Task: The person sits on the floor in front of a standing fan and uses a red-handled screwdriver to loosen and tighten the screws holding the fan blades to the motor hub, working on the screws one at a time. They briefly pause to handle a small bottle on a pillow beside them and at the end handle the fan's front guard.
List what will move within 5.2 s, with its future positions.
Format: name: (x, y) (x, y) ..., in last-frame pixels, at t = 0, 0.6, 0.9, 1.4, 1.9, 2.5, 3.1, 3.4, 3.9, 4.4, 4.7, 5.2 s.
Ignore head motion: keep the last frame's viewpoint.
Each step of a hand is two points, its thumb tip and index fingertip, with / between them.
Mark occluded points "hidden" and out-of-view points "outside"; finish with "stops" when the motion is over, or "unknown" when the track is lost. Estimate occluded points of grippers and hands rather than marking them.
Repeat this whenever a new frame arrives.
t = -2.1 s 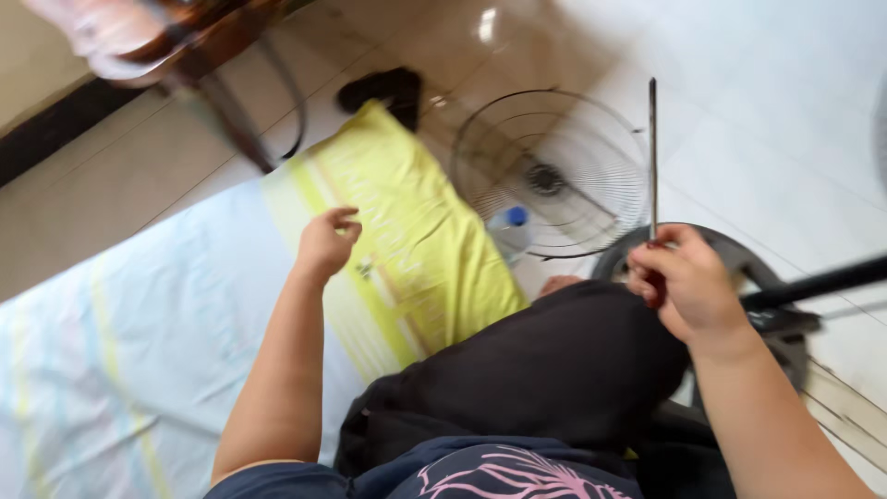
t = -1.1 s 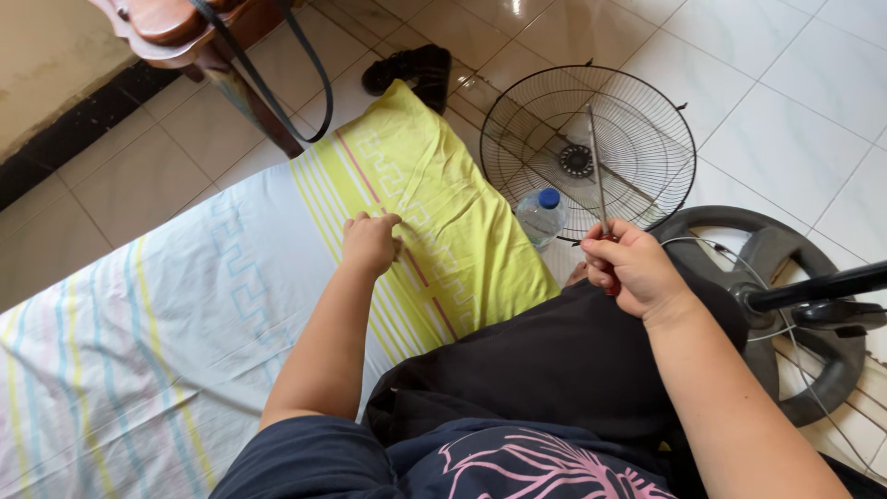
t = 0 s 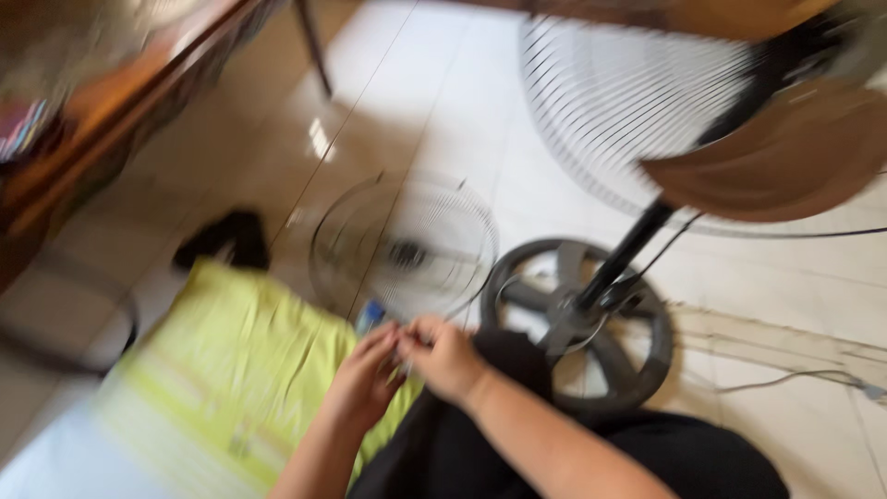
red-handled screwdriver: (490, 294) (801, 302) outside outside outside outside outside outside outside outside outside outside
three-blade tan fan rotor: (818, 62) (818, 62) (839, 31) (777, 54) (797, 45) (766, 46) stops
small metal screw: hidden (518, 246) (688, 245) outside outside outside outside outside outside outside outside outside
left hand: (386, 341)/(391, 328) (525, 275)/(538, 248) unknown
right hand: (400, 341)/(400, 344) (690, 328)/(689, 318) outside outside outside outside outside outside outside outside outside outside

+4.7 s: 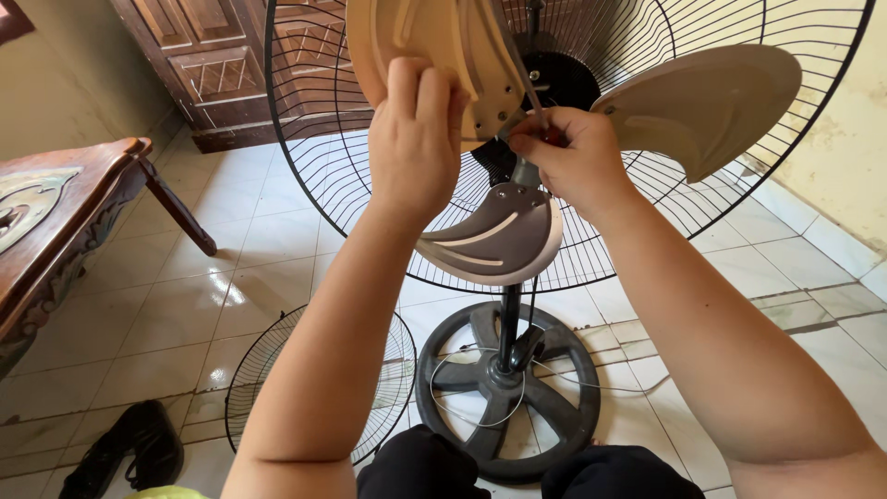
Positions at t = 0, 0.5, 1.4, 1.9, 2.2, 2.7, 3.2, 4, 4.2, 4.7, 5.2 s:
red-handled screwdriver: (527, 83) (518, 79) (504, 80) (508, 87) (512, 83) (510, 81) (511, 74) (524, 70) (527, 68) (523, 62) (514, 60)
three-blade tan fan rotor: (531, 150) (526, 147) (517, 145) (520, 146) (521, 146) (524, 145) (523, 140) (529, 144) (527, 144) (525, 142) (504, 131)
small metal screw: (503, 134) (497, 135) hidden hidden (491, 136) hidden hidden (497, 123) (500, 127) (494, 131) (484, 108)
left hand: (462, 90)/(454, 85) (460, 207)/(452, 189) (458, 132)/(456, 115) (464, 127)/(457, 121) (446, 133)/(455, 109) (470, 143)/(467, 147) (466, 131)/(457, 124) (453, 142)/(447, 140) (447, 214)/(444, 205) (425, 171)/(417, 158) (439, 100)/(455, 96)
right hand: (514, 144)/(514, 135) (508, 141)/(508, 136) (497, 144)/(497, 136) (500, 145)/(501, 137) (502, 142)/(502, 138) (502, 140)/(504, 136) (495, 133)/(501, 131) (507, 127)/(511, 128) (510, 130)/(512, 130) (507, 134)/(505, 133) (493, 114)/(498, 106)

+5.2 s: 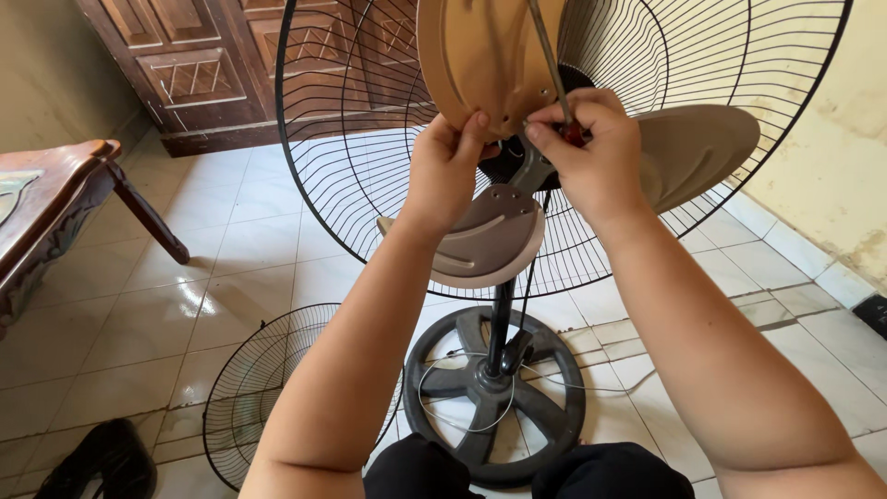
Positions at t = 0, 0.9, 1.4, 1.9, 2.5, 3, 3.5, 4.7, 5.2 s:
red-handled screwdriver: (557, 80) (486, 76) (489, 78) (508, 88) (619, 210) (605, 209) (598, 215) (588, 208) (591, 223)
three-blade tan fan rotor: (543, 147) (522, 147) (517, 152) (516, 154) (524, 166) stops
small metal screw: (525, 125) (484, 124) (479, 126) (480, 130) (481, 135) (481, 135) (482, 135) (475, 141) (476, 144)
left hand: (482, 116)/(495, 112) (482, 134)/(471, 126) (478, 137)/(471, 129) (476, 136)/(467, 130) (474, 137)/(469, 136) (478, 139)/(472, 136) (478, 139)/(470, 138) (468, 151)/(463, 157) (469, 152)/(463, 155)
right hand: (535, 131)/(539, 123) (492, 129)/(502, 120) (488, 129)/(495, 124) (508, 144)/(510, 130) (653, 236)/(656, 211) (637, 235)/(639, 210) (636, 249)/(631, 216) (633, 251)/(647, 244) (626, 263)/(646, 238)

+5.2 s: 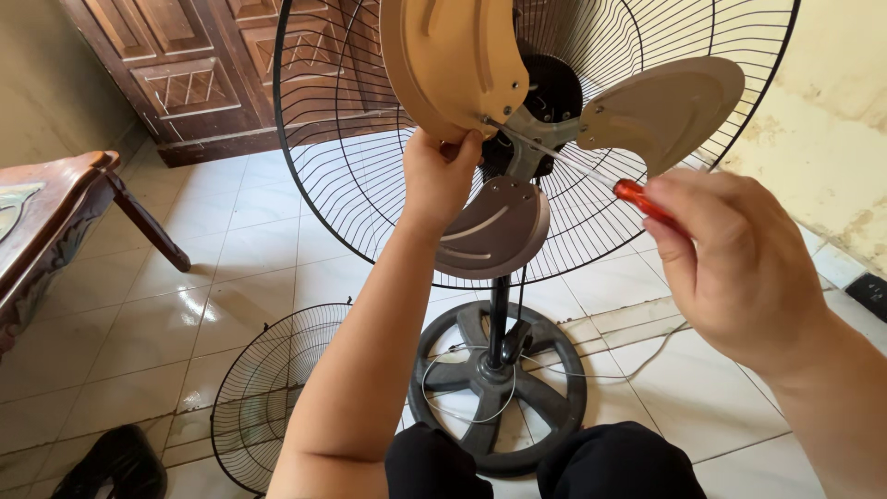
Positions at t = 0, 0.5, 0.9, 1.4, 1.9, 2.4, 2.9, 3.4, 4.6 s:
red-handled screwdriver: (607, 182) (611, 167) (623, 166) (621, 179) (621, 179) (622, 174) (619, 183) (620, 180) (612, 185)
left hand: (475, 133)/(470, 136) (478, 131)/(475, 136) (478, 135)/(476, 135) (480, 139)/(478, 141) (484, 143)/(486, 143) (486, 142)/(484, 146) (483, 140)/(483, 139) (486, 141)/(484, 143) (487, 145)/(487, 146)
right hand: (641, 221)/(663, 189) (648, 216)/(680, 169) (659, 199)/(682, 177) (653, 212)/(684, 191) (662, 216)/(693, 192) (670, 208)/(688, 187) (664, 234)/(703, 195) (668, 223)/(704, 209) (641, 231)/(660, 194)

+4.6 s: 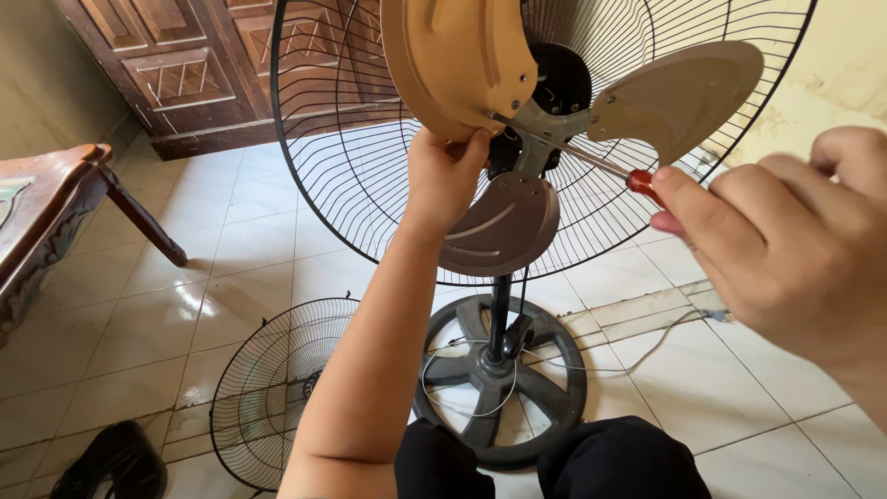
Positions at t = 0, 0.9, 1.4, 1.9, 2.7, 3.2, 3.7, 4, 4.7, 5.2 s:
red-handled screwdriver: (618, 172) (626, 169) (630, 170) (619, 179) (623, 177) (621, 170) (616, 186) (608, 191) stops
small metal screw: (493, 116) (493, 119) (495, 120) (494, 122) (489, 126) (493, 130) (489, 131) (489, 133) stops
right hand: (649, 222)/(671, 181) (669, 207)/(692, 188) (679, 200)/(709, 188) (657, 226)/(673, 190) (684, 202)/(702, 197) (673, 205)/(690, 177) (658, 236)/(672, 195) (649, 231)/(660, 209) (641, 240)/(663, 209) (651, 245)/(673, 225)

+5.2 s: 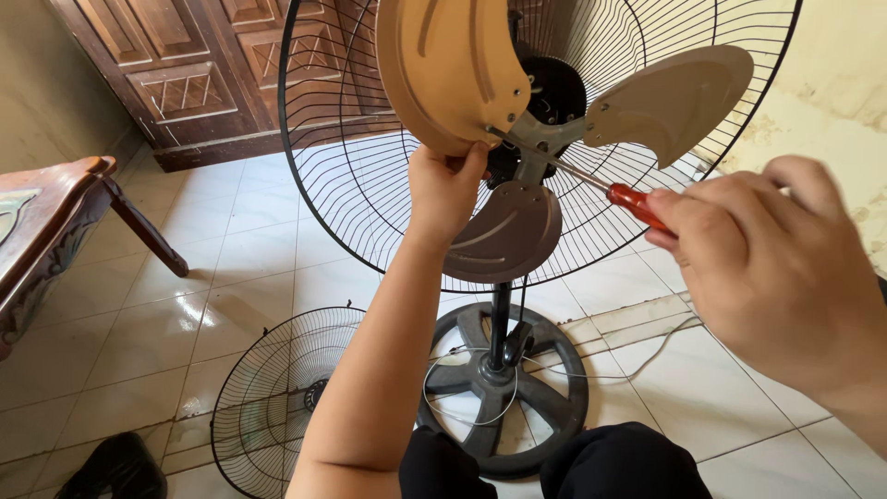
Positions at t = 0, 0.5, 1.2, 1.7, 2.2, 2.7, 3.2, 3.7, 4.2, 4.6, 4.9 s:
red-handled screwdriver: (601, 186) (611, 182) (614, 183) (623, 178) (626, 187) (626, 190) (623, 191) (633, 187) (647, 193) (671, 207) (574, 297)
three-blade tan fan rotor: (541, 146) (541, 143) (544, 145) (548, 145) (551, 149) (552, 150) (549, 153) (554, 147) (560, 149) (574, 147) (574, 147)
small metal screw: (489, 129) (491, 128) (496, 126) (499, 135) (501, 137) (503, 136) (501, 137) (502, 134) (513, 137) stops
left hand: (482, 143)/(480, 143) (482, 142)/(480, 145) (487, 137)/(488, 143) (488, 131)/(495, 128) (490, 136)/(496, 130) (493, 138)/(499, 133) (491, 140)/(495, 133) (494, 136)/(498, 129) (496, 138)/(498, 127) (472, 167)/(459, 140) (365, 325)/(361, 308)
right hand: (648, 235)/(670, 214) (645, 233)/(690, 191) (654, 234)/(686, 205) (652, 201)/(668, 177) (649, 218)/(678, 197) (643, 216)/(685, 217) (640, 213)/(674, 219) (648, 202)/(683, 223) (670, 217)/(689, 218) (733, 244)/(701, 251) (573, 350)/(566, 348)

